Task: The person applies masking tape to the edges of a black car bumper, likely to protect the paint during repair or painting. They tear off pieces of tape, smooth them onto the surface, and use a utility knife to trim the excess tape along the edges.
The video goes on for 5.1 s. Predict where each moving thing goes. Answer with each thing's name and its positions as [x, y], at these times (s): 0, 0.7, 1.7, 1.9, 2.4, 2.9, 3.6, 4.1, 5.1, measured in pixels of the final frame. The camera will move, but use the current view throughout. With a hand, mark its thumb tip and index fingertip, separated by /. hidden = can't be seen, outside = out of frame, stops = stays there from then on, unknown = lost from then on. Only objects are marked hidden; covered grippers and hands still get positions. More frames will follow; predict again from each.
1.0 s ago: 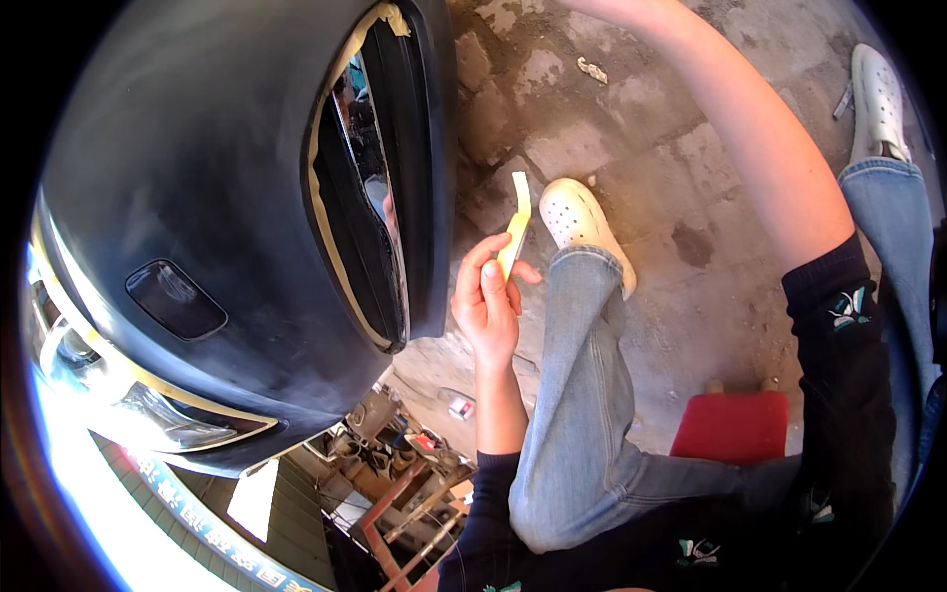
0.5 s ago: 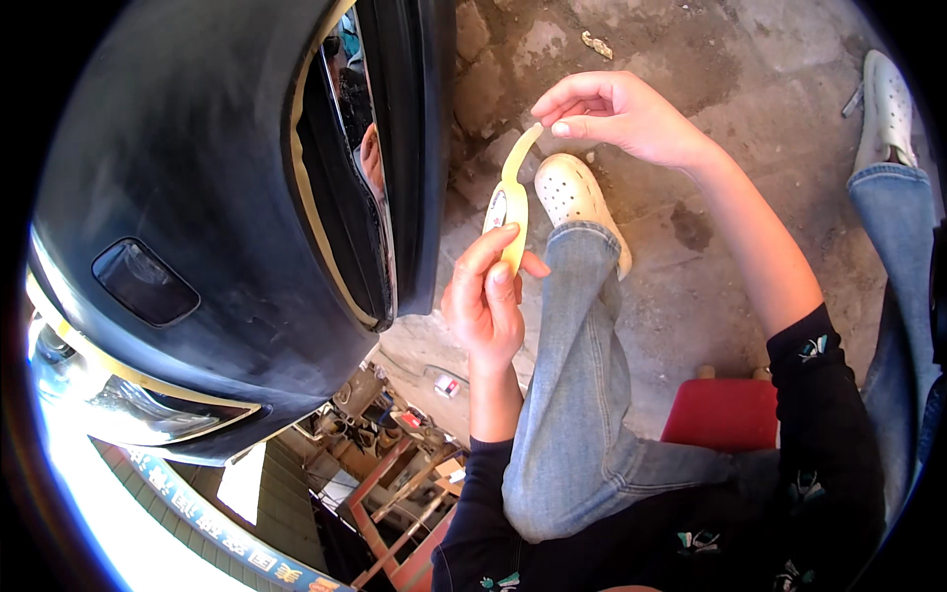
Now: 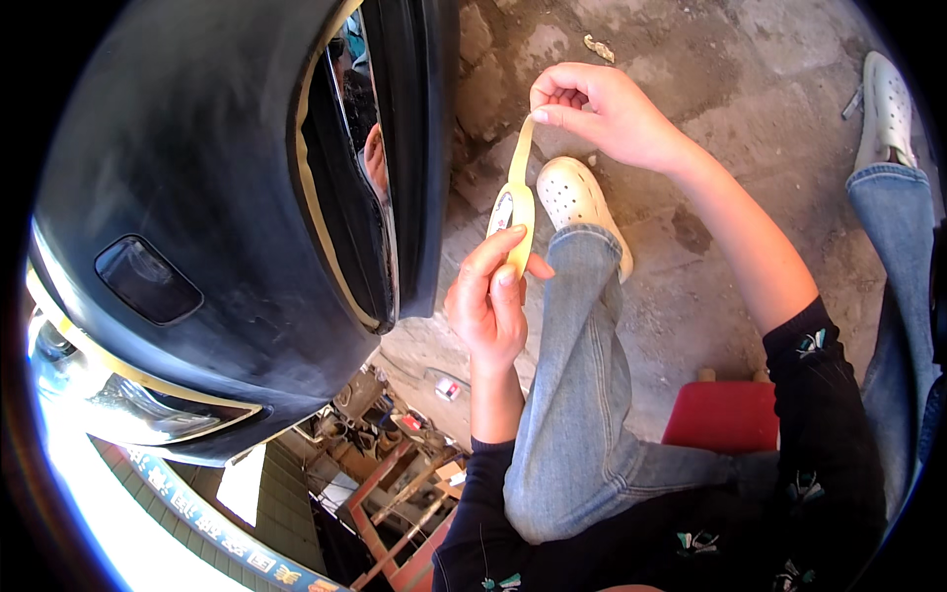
roll of yellow masking tape: [513, 228] [459, 216] [450, 222] [451, 223] [445, 225] [449, 219] [438, 218] [439, 222] [460, 277]
left hand: [511, 262]/[515, 225] [465, 211]/[459, 184] [457, 215]/[447, 189] [457, 215]/[446, 190] [454, 214]/[443, 189] [458, 210]/[447, 188] [445, 208]/[435, 183] [445, 205]/[434, 179] [467, 275]/[457, 250]
right hand: [540, 111]/[540, 104] outside outside outside outside [429, 65]/[413, 14] [434, 79]/[417, 27] [434, 160]/[423, 100] [455, 145]/[427, 91]

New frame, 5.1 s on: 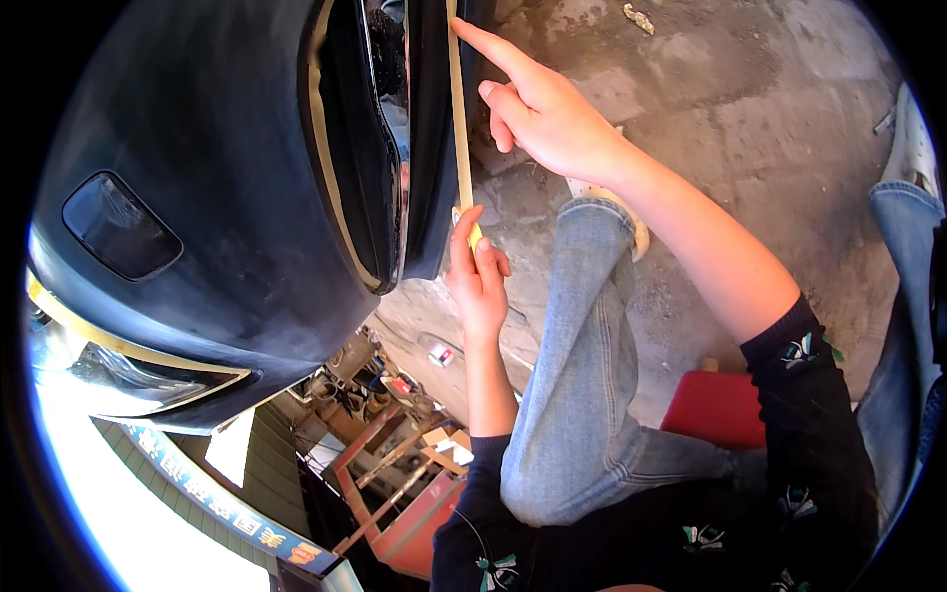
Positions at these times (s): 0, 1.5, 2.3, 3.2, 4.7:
roll of yellow masking tape: [473, 237] [442, 221] [447, 220] [447, 219] hidden
left hand: [482, 235]/[473, 208] [439, 216]/[441, 196] [451, 220]/[443, 198] [454, 216]/[445, 195] [453, 272]/[447, 251]
right hand: [489, 91]/[462, 32] [457, 215]/[446, 163] [452, 80]/[469, 13] [469, 1]/outside [490, 61]/[472, 33]

